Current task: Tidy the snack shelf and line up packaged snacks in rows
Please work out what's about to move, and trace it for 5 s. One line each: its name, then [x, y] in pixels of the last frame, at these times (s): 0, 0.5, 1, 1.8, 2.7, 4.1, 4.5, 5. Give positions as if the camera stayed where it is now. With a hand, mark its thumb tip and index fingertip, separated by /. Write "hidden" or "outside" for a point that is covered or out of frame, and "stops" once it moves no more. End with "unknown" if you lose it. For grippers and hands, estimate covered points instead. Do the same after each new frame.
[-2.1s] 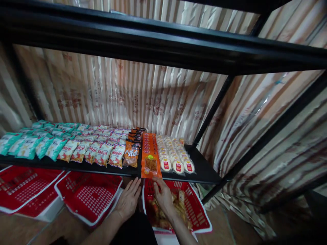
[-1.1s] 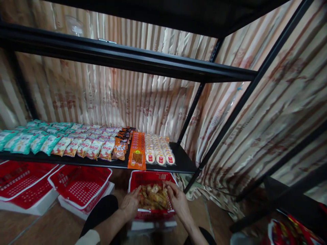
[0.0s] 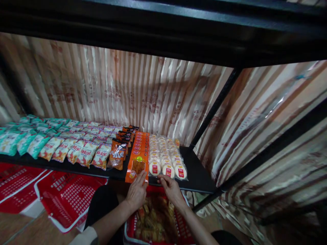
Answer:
left hand: [143, 189]/[147, 183] [149, 181]/[154, 172] [149, 178]/[149, 163] [154, 173]/[151, 163] [149, 169]/[149, 163] [149, 167]/[149, 160] [150, 165]/[150, 158] [150, 166]/[149, 161]
right hand: [160, 178]/[157, 177] [162, 168]/[159, 168] [153, 159]/[148, 158] [143, 149]/[141, 144] [139, 152]/[141, 146] [136, 147]/[142, 143] stops

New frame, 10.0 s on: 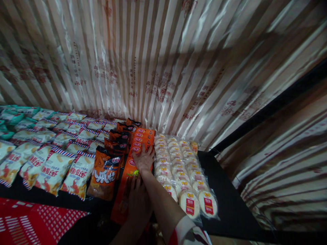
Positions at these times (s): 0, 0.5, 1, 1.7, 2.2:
left hand: [153, 189]/[155, 178] [152, 189]/[154, 178] [149, 189]/[151, 181] [137, 168]/[141, 160] [140, 166]/[142, 158]
right hand: [134, 152]/[145, 144] [133, 152]/[145, 144] [140, 155]/[143, 147] [144, 171]/[149, 163] [146, 160]/[150, 156]

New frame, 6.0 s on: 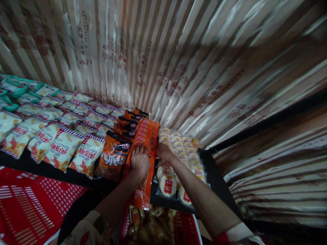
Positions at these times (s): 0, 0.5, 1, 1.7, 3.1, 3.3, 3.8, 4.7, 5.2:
left hand: [146, 155]/[146, 147] [145, 155]/[146, 147] [146, 155]/[146, 147] [146, 155]/[146, 147] [147, 153]/[146, 146] [144, 151]/[146, 145] [142, 148]/[145, 144] [143, 146]/[148, 143] [145, 149]/[149, 145]

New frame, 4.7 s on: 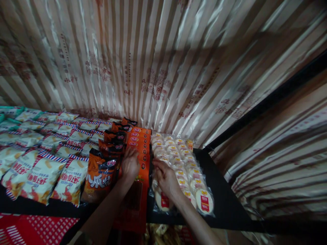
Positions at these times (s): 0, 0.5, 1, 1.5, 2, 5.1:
left hand: [134, 158]/[139, 153] [137, 160]/[141, 155] [137, 161]/[138, 154] [142, 159]/[143, 151] [144, 159]/[143, 150] [145, 158]/[144, 150]
right hand: [159, 169]/[150, 163] [145, 195]/[134, 187] [144, 193]/[134, 190] [144, 194]/[133, 185] [151, 179]/[141, 180] [146, 136]/[147, 140]

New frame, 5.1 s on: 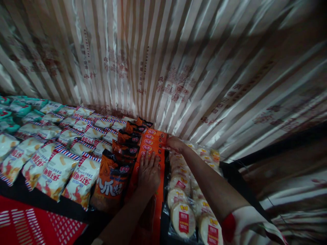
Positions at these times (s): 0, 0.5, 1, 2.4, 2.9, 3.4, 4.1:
right hand: [162, 140]/[163, 144] [164, 143]/[160, 143] [171, 134]/[168, 132] [164, 140]/[165, 141] [161, 141]/[162, 141] unknown

